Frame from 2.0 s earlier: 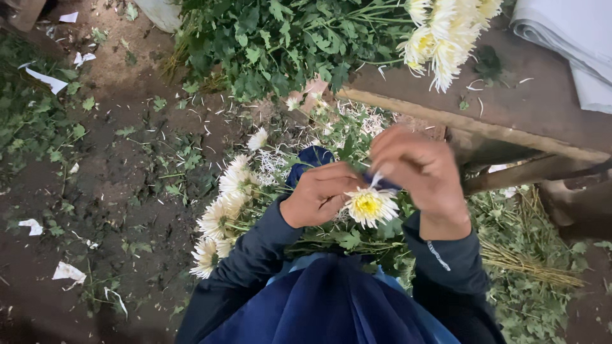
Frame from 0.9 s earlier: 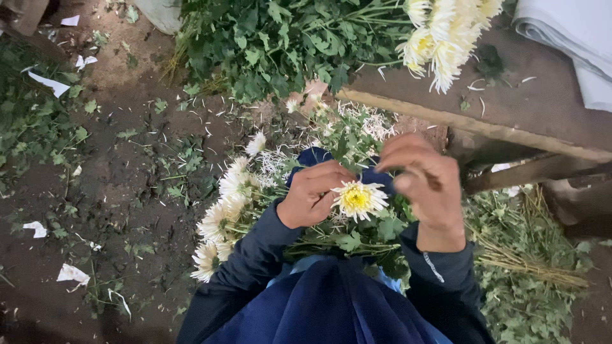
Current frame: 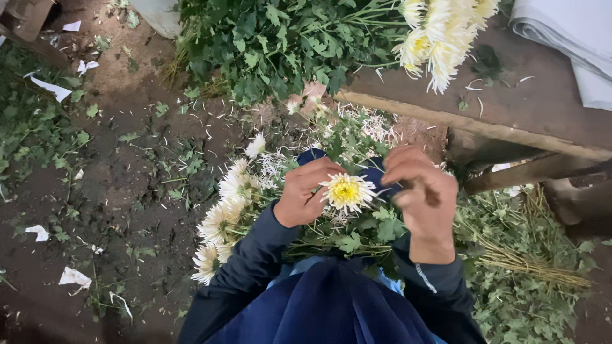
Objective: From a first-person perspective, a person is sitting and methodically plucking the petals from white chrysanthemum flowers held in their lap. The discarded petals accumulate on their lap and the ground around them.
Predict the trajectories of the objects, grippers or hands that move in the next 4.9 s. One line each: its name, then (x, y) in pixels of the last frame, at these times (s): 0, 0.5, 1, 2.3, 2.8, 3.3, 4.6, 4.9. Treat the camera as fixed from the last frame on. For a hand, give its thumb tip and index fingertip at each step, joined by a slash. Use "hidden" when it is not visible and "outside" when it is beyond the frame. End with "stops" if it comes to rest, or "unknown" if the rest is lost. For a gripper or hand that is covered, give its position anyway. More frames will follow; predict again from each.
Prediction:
white chrysanthemum with yellow center: (347, 192) (334, 160) (338, 136) (344, 143) (350, 140) (349, 134) (351, 136) (360, 157)
left hand: (332, 184)/(344, 182) (330, 170)/(339, 176) (341, 158)/(342, 166) (352, 164)/(346, 168) (358, 164)/(349, 169) (357, 159)/(351, 166) (358, 157)/(351, 165) (347, 162)/(349, 156)
right hand: (397, 194)/(387, 183) (412, 182)/(409, 182) (366, 130)/(364, 134) (356, 162)/(358, 157) (365, 151)/(366, 147) (370, 149)/(370, 144) (404, 136)/(387, 130) (390, 142)/(383, 143)

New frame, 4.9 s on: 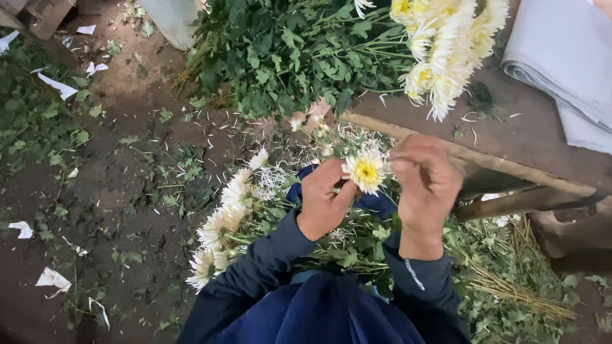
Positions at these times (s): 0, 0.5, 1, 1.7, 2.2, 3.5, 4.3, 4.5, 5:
white chrysanthemum with yellow center: (366, 172) (364, 182) (368, 180) (262, 138) hidden hidden (278, 136) stops
white chrysanthemum with yellow center: hidden hidden hidden hidden hidden (306, 149) (355, 202) (346, 201) (345, 200)
left hand: (354, 176)/(355, 171) (350, 178)/(355, 180) (349, 175)/(356, 177) (274, 151)/(270, 160) (304, 217)/(305, 200) (301, 157)/(301, 159) (335, 191)/(343, 187) (331, 183)/(337, 186) (334, 187)/(340, 187)
right hand: (399, 159)/(392, 159) (401, 168)/(395, 168) (378, 166)/(379, 166) (364, 221)/(364, 212) (390, 186)/(390, 175) (381, 176)/(383, 175) (378, 176)/(370, 176) (414, 172)/(399, 171) (383, 185)/(376, 182)

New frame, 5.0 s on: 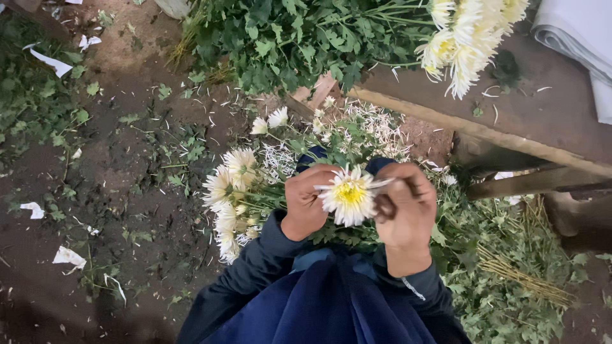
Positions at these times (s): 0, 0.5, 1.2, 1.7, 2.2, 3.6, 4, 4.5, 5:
white chrysanthemum with yellow center: (350, 194) (354, 187) (354, 190) (343, 177) (339, 168) (336, 162) (335, 164) stops
left hand: (338, 180)/(344, 180) (334, 177)/(344, 175) (336, 179)/(344, 175) (333, 174)/(338, 172) (329, 166)/(332, 172) (321, 167)/(327, 165) (323, 167)/(327, 163) (325, 170)/(329, 166) (325, 171)/(330, 170)
right hand: (392, 178)/(383, 175) (379, 189)/(377, 184) (377, 208)/(381, 193) (377, 209)/(364, 197) (366, 211)/(351, 199) (421, 180)/(423, 164) (397, 185)/(399, 172) (387, 189)/(389, 176) (374, 196)/(382, 182)

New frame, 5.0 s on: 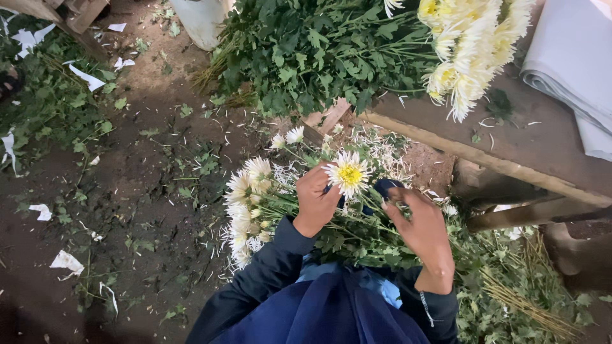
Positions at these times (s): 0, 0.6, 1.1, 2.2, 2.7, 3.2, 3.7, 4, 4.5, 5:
left hand: (339, 178)/(343, 177) (340, 175)/(344, 178) (337, 180)/(340, 177) (343, 178)/(341, 159) (342, 180)/(338, 160) (341, 180)/(341, 166) (333, 180)/(336, 173) (332, 182)/(335, 172) (341, 179)/(342, 162) (336, 179)/(338, 161)
right hand: (384, 202)/(390, 191) (379, 204)/(385, 194) (379, 205)/(385, 195) (379, 210)/(384, 197) stops

